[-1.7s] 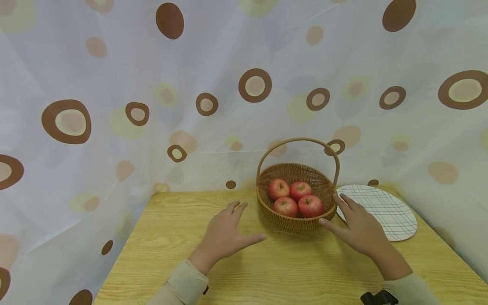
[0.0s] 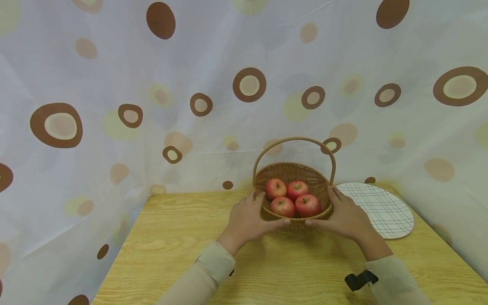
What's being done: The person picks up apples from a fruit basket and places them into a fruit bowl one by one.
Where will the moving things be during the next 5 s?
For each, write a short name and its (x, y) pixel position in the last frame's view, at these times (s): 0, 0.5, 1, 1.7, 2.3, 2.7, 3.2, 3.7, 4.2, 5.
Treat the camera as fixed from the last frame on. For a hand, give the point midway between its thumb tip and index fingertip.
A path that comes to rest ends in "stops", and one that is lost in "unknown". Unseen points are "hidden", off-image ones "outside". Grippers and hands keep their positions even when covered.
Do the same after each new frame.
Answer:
wicker basket of red apples: (294, 197) (294, 197) (294, 197) (294, 197) (293, 196) (293, 196) (294, 196) (293, 198) (291, 200) (287, 206)
right hand: (320, 199) (319, 199) (319, 200) (319, 198) (319, 200) (320, 202) (319, 203) (320, 206) (318, 210) (315, 218)

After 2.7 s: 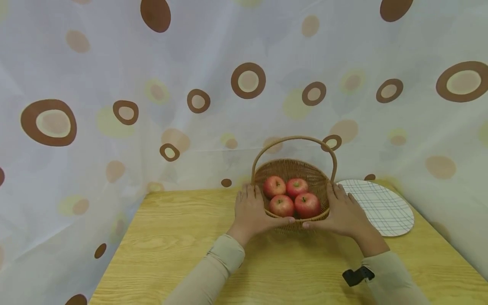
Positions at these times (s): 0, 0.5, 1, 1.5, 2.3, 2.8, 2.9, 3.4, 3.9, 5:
wicker basket of red apples: (293, 194) (293, 194) (293, 196) (291, 198) (287, 205) (284, 209) (283, 210) (280, 214) (276, 220) (267, 232)
right hand: (319, 201) (319, 201) (320, 205) (318, 208) (315, 217) (312, 222) unknown

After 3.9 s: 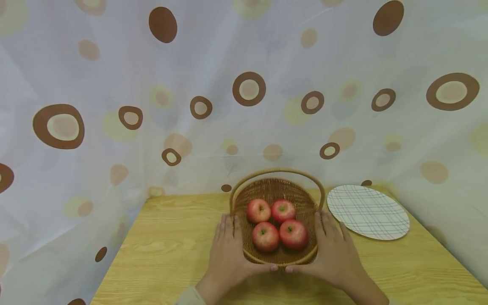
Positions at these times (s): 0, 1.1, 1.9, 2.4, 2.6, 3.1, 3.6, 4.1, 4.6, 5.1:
wicker basket of red apples: (277, 222) (268, 233) (257, 238) (250, 240) (247, 240) (238, 240) (232, 240) stops
left hand: (261, 234) (249, 249) (239, 254) (231, 256) (228, 257) (220, 258) (214, 256) (213, 255) (214, 250) (212, 247)
right hand: (306, 235) (298, 248) (288, 253) (281, 254) (278, 255) (270, 255) (264, 256) (264, 255) (262, 250) (266, 247)

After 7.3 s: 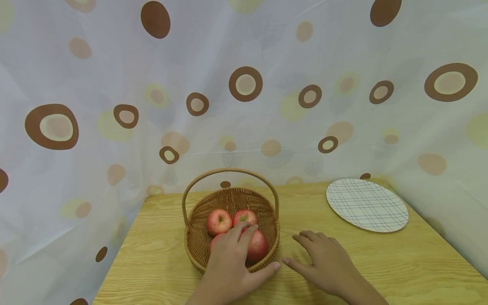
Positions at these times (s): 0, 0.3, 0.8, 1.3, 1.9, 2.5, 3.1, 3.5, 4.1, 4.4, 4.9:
left hand: (274, 240) (277, 238) (287, 242) (298, 246) (311, 251) (324, 256) (334, 264) (335, 262) (339, 259) (342, 256) (346, 252)
right hand: (292, 243) (296, 242) (306, 242) (314, 240) (319, 233) (325, 231) (331, 236) (334, 234) (343, 230) (347, 227) (353, 224)

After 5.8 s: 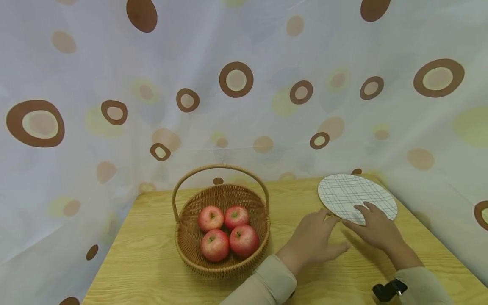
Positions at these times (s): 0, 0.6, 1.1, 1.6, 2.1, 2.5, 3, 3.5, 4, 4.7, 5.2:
white grid-patterned plate: (358, 200) (358, 200) (358, 200) (358, 200) (358, 200) (356, 200) (354, 203) (350, 206) (348, 210) (343, 215) (339, 219)
left hand: (346, 227) (349, 214) (343, 207) (339, 208) (338, 212) (335, 213) (336, 215) (338, 215) (344, 219) (341, 224) (338, 228)
right hand: (351, 211) (353, 207) (352, 205) (353, 205) (354, 206) (353, 209) (351, 212) (351, 217) (350, 220) (346, 225) (342, 229)

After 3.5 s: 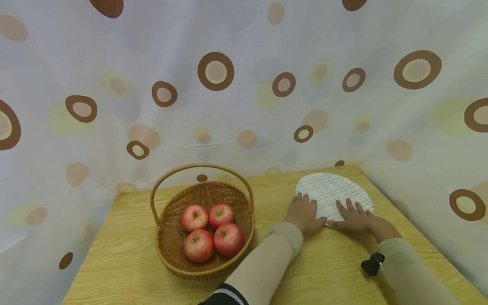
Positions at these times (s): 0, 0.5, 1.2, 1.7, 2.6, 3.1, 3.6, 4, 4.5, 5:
white grid-patterned plate: (334, 199) (332, 203) (327, 208) (324, 212) (311, 220) (305, 225) (298, 231) (295, 235) stops
left hand: (323, 208) (329, 212) (326, 217) (322, 221) (313, 231) (307, 236) (301, 242) unknown
right hand: (335, 209) (334, 212) (331, 218) (327, 221) (317, 228) (312, 234) (306, 240) (301, 244) (300, 247) (299, 248)

